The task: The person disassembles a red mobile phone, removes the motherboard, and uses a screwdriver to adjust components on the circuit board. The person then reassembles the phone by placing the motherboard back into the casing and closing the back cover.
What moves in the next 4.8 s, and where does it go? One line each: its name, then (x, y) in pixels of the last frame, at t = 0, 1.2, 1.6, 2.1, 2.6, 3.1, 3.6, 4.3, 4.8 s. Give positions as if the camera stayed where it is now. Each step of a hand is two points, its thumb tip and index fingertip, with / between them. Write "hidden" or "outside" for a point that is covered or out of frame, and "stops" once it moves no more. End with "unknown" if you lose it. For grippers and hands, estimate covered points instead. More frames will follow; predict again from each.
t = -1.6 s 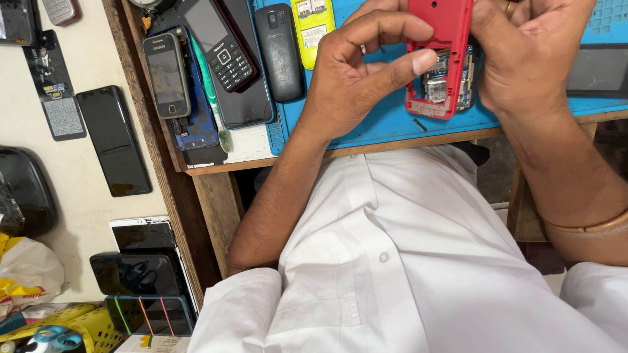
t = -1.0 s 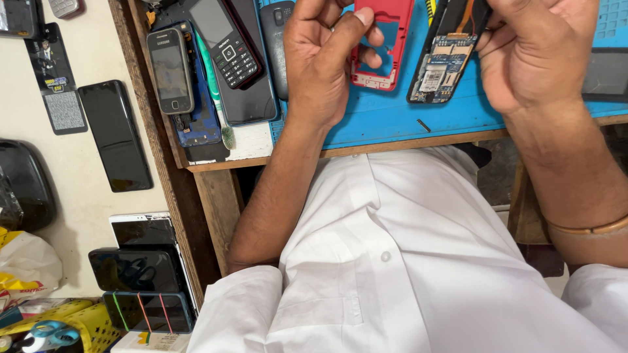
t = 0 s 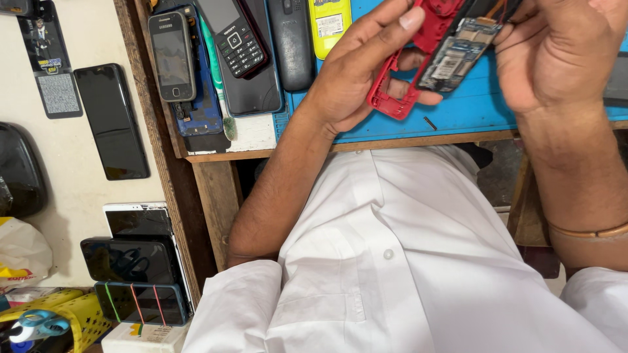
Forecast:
red plastic phone casing: (416, 49) (381, 8) (381, 8) (381, 8) (381, 8) (398, 44) (444, 30) (431, 20) (421, 75)
black phone body with exposed circuit board: (466, 41) (462, 44) (439, 16) (437, 52) hidden hidden hidden (441, 13) outside
left hand: (408, 20)/outside (460, 57)/(461, 35) (442, 37)/(437, 20) (433, 47)/(432, 43) (355, 20)/(353, 14) (367, 52)/outside (397, 42)/(389, 46) (401, 2)/outside outside
right hand: outside/(533, 15) outside/(512, 5) (485, 1)/outside (480, 8)/(498, 10) outside/(535, 1) outside/(539, 2) outside/(533, 7) outside/(521, 8) outside

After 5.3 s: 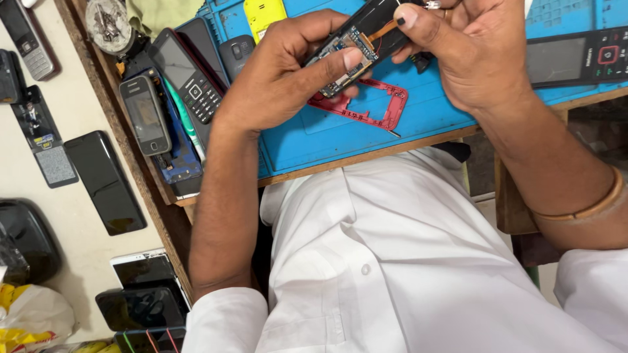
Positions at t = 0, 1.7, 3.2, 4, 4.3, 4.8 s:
red plastic phone casing: (361, 101) (347, 98) (395, 45) (413, 43) (408, 48) (406, 49)
black phone body with exposed circuit board: (365, 41) (259, 67) (363, 53) (355, 60) (347, 57) (343, 59)
left hand: (357, 56)/(371, 34) (223, 49)/(250, 45) (342, 59)/(367, 37) (343, 69)/(347, 30) (343, 68)/(346, 31) (347, 72)/(358, 39)
right hand: (414, 9)/(412, 8) (370, 98)/(369, 59) (413, 36)/(409, 20) (441, 24)/(416, 37) (433, 25)/(411, 33) (438, 18)/(416, 32)

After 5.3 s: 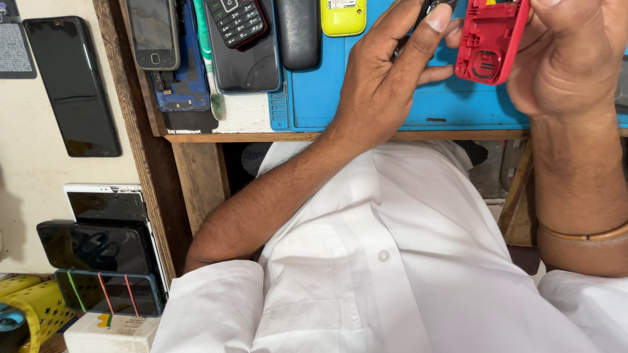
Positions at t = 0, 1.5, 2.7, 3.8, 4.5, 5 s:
red plastic phone casing: (493, 27) outside (472, 29) (453, 30) (619, 20) (569, 13)
black phone body with exposed circuit board: (428, 15) (419, 7) (465, 27) (453, 13) (444, 25) (434, 8)
left hand: (431, 25)/outside (439, 35)/outside (445, 41)/(470, 9) outside/(465, 5) outside/(459, 3) outside
right hand: (541, 5)/(511, 9) (442, 54)/outside (490, 21)/outside (438, 90)/(484, 12) (561, 47)/outside unknown

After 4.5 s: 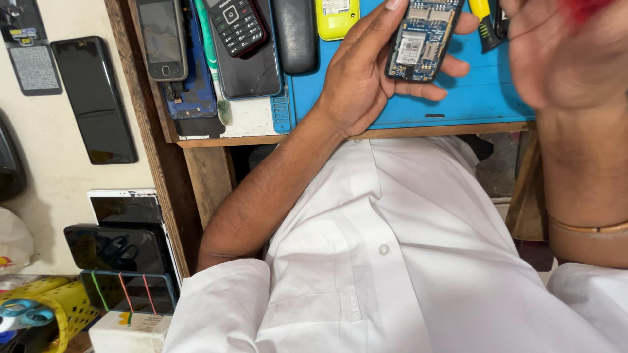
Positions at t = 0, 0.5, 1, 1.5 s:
red plastic phone casing: (589, 10) (541, 6) (499, 2) outside
black phone body with exposed circuit board: (427, 24) (415, 10) (401, 2) outside
left hand: (387, 2)/(440, 4) outside outside outside

